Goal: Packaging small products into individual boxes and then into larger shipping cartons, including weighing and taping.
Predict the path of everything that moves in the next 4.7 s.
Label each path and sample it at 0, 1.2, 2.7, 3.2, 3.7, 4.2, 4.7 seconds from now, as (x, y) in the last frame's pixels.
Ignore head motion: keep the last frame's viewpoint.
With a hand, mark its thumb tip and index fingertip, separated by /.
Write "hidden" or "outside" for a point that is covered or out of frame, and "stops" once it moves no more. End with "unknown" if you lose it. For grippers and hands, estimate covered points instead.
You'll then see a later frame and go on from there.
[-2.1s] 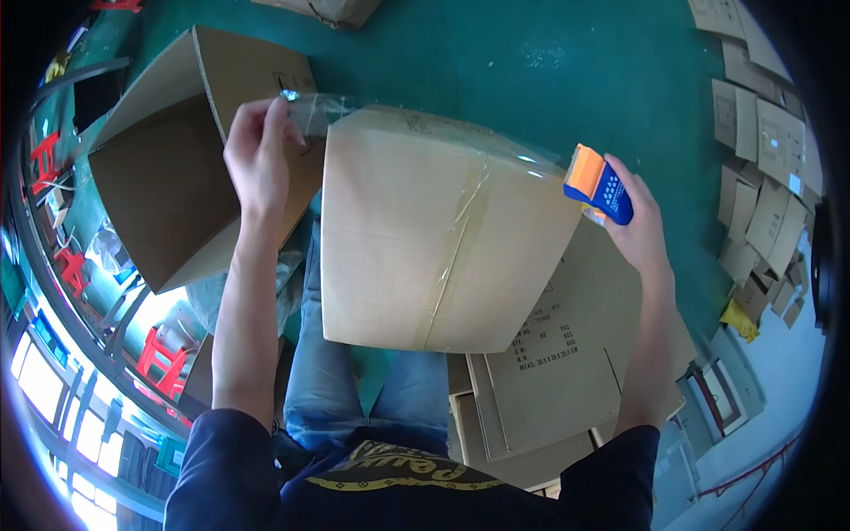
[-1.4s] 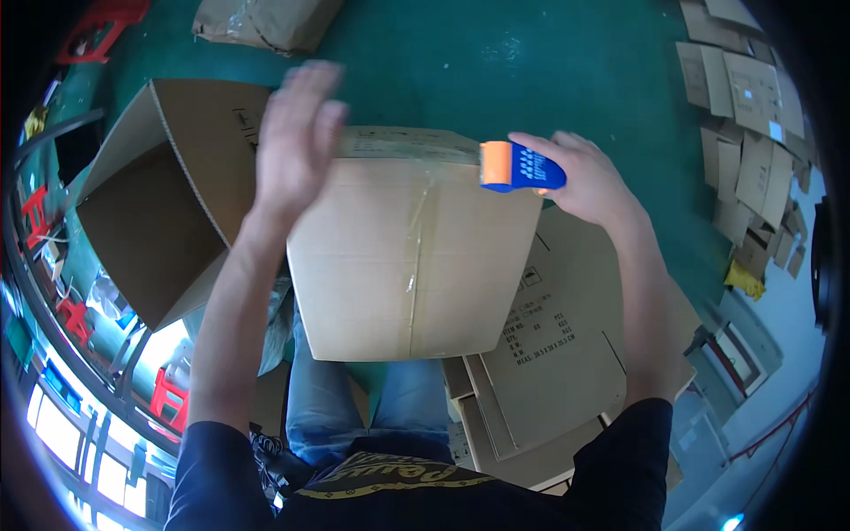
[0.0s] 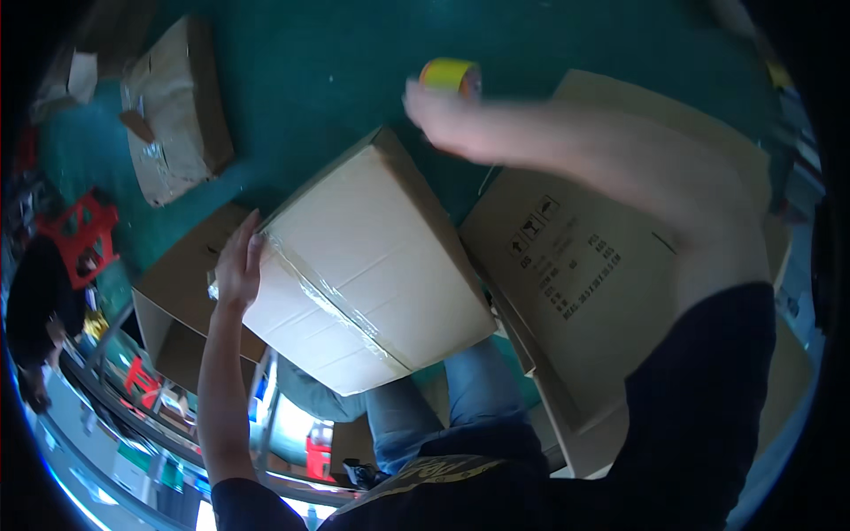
large taped cardboard carton: (365, 265) (353, 269) (367, 271) (370, 275) (364, 278) (350, 286) (369, 272)
blue and orange tape dispenser: (450, 80) (457, 192) (566, 151) (559, 147) (556, 149) (558, 147) (503, 124)
left hand: (258, 235)/(256, 216) (411, 131)/(412, 141) (265, 252)/(268, 254) (237, 249)/(259, 240) (235, 230)/(249, 224) (193, 272)/(215, 241) (395, 316)/(352, 285)
right hand: (433, 135)/(397, 128) (458, 223)/(495, 184) (491, 201)/(521, 168) (488, 194)/(513, 165) (487, 191)/(517, 162) (488, 196)/(520, 167) (479, 186)/(513, 157)

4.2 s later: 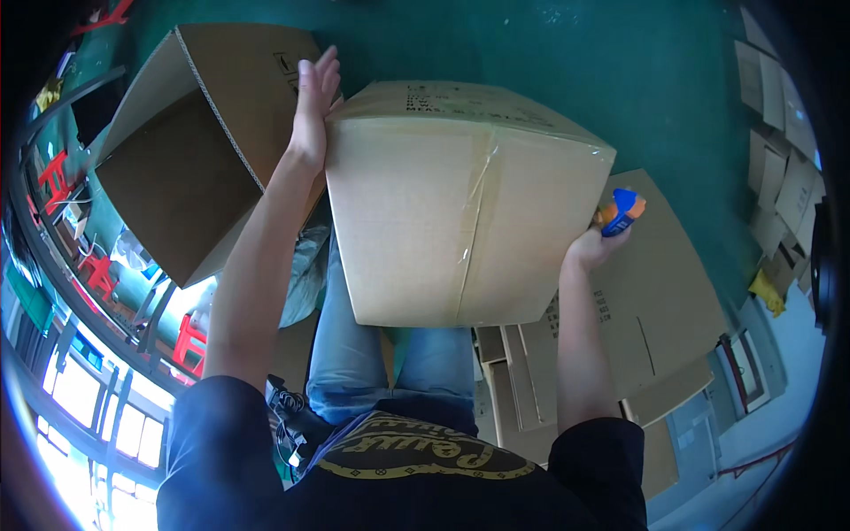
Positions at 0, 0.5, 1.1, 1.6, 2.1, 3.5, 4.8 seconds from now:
large taped cardboard carton: (462, 212) (460, 179) (457, 155) (476, 159) (470, 165) stops
blue and orange tape dispenser: (619, 212) (611, 166) (488, 110) (522, 209) (315, 354) (360, 480) (360, 480)
left hand: (300, 65)/(328, 53) (489, 265)/(486, 217) (389, 422)/(356, 413) (421, 306)/(389, 285) (330, 431)/(333, 416) (362, 489)/(359, 488) (285, 466)/(287, 469)
right hand: (595, 220)/(625, 219) (598, 210)/(631, 213) (457, 173)/(538, 148) (461, 291)/(509, 290) (315, 393)/(306, 377) (322, 479)/(307, 474) (276, 481)/(271, 476)

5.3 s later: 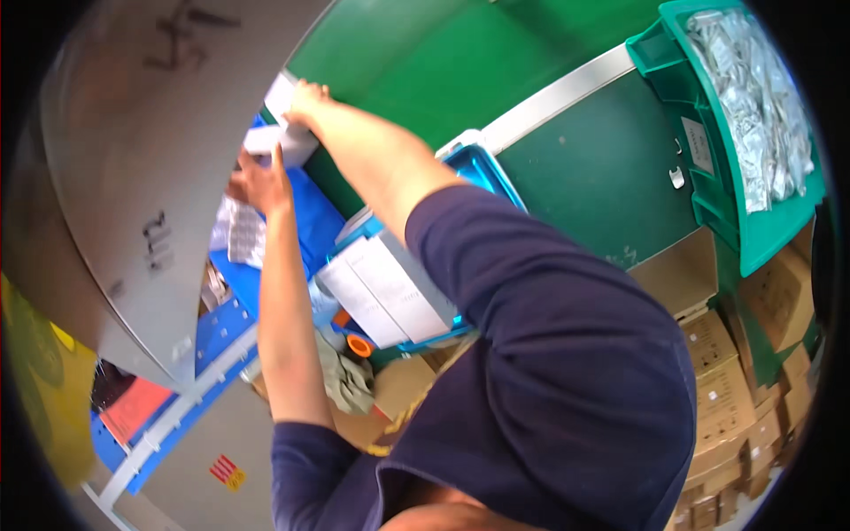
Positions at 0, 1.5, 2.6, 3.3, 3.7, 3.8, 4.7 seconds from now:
small white product box: (276, 142) (609, 174) (604, 218) stops
small white product box: (284, 98) (662, 162) (696, 203) stops
small white product box: outside outside outside outside outside (458, 36) outside
clear plastic accessory bag: hidden hidden hidden hidden (737, 141) (742, 141) (592, 480)
left hand: (284, 134)/(244, 135) (595, 217)/(591, 217) outside (443, 192)/(423, 151) (385, 62)/(350, 46) (385, 61)/(357, 42) (558, 312)/(433, 345)
right hand: (282, 109)/(312, 74) (655, 199)/(673, 155) unknown

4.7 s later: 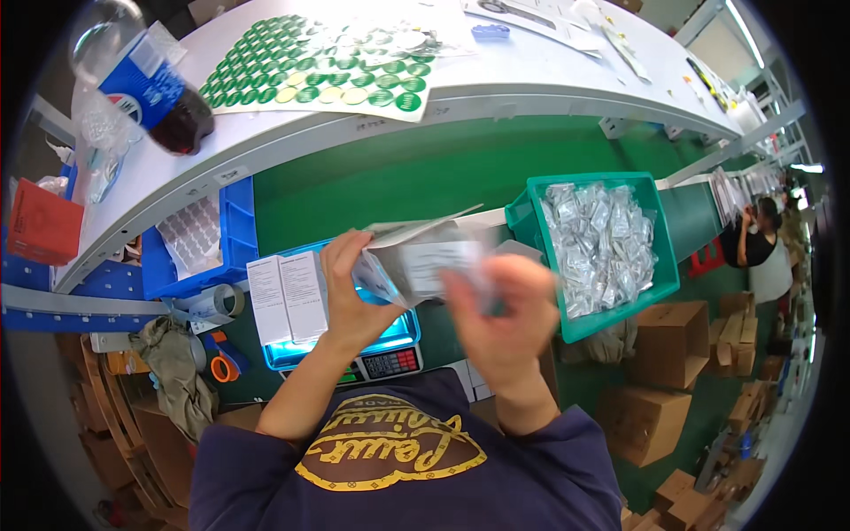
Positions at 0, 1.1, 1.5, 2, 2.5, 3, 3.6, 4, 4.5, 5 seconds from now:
small white product box: (449, 282) (449, 282) (449, 282) (449, 282) (449, 279) (452, 307) (449, 311) (423, 331) (389, 353) (379, 401)
small white product box: (398, 265) (312, 419) (332, 407) (343, 292) (337, 287) stops
clear plastic accessory bag: hidden hidden hidden hidden (567, 273) (589, 272) (483, 343) (539, 391) (407, 389) (382, 400)
left hand: (415, 289)/(368, 237) (336, 428)/(311, 356) (349, 408)/(321, 352) (313, 323)/(297, 289) (430, 302)/(433, 235) (432, 307)/(445, 262) (442, 319)/(469, 311) (436, 338)/(423, 291) (388, 417)/(389, 327) (372, 440)/(377, 364)
right hand: (452, 289)/(483, 273) (324, 389)/(313, 367) (344, 400)/(329, 378) (361, 249)/(361, 235) (561, 285)/(576, 263) (595, 280)/(597, 275) (488, 348)/(484, 344) (557, 416)/(618, 386) (443, 381)/(424, 369) (429, 388)/(403, 376)

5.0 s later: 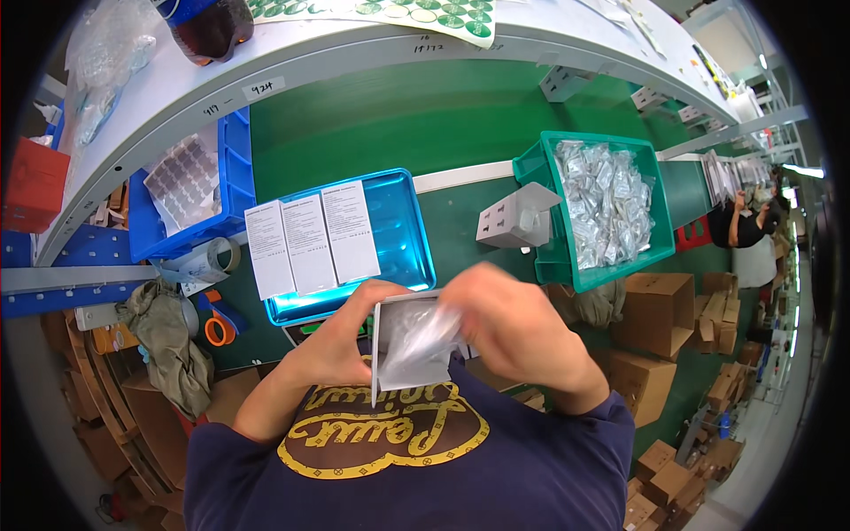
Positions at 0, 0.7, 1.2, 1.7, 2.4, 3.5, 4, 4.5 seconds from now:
small white product box: (412, 341) (389, 348) (389, 325) (355, 324) (370, 341) (432, 230) (388, 216) (388, 216)
clear plastic accessory bag: (425, 335) (406, 337) (389, 311) (372, 299) (377, 312) hidden hidden hidden
left hand: (403, 387)/(408, 300) (386, 386)/(396, 306) (386, 380)/(382, 288) (321, 339)/(340, 276) (378, 355)/(355, 294) (356, 263)/(338, 225) (383, 253)/(377, 215) (500, 250)/(497, 200)
right hand: (473, 318)/(451, 303) (431, 336)/(425, 317) (420, 360)/(391, 336) (386, 385)/(382, 330) (385, 331)/(372, 286) (441, 184)/(442, 177) (523, 210)/(541, 198) (589, 247)/(595, 244)

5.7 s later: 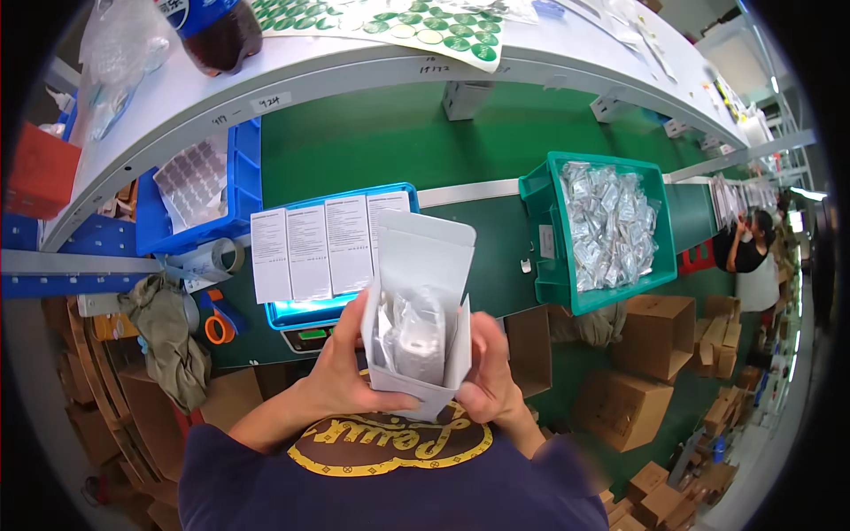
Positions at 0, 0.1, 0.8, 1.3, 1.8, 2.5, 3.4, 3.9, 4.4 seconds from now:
small white product box: (418, 345) (413, 353) (406, 364) (408, 357) (401, 350) (368, 331) hidden hidden (303, 241)
small white product box: (465, 100) (465, 100) (465, 100) (465, 100) (465, 100) (465, 100) (458, 125) (453, 146) (418, 243)
clear plastic accessory bag: hidden hidden hidden hidden hidden hidden (580, 268) (612, 264) (398, 257)
left hand: (410, 411)/(393, 300) (410, 405)/(401, 315) (410, 377)/(394, 302) (409, 372)/(396, 292) (413, 367)/(385, 265) (360, 319)/(343, 271) (377, 116)/(371, 88) (434, 185)/(442, 112) (415, 277)/(375, 203)
right hand: (447, 408)/(452, 319) (438, 391)/(432, 328) (432, 342)/(411, 323) (430, 338)/(407, 322) (414, 335)/(388, 313) (370, 312)/(376, 262) (565, 276)/(577, 269) (607, 263)/(624, 258) (409, 274)/(428, 269)

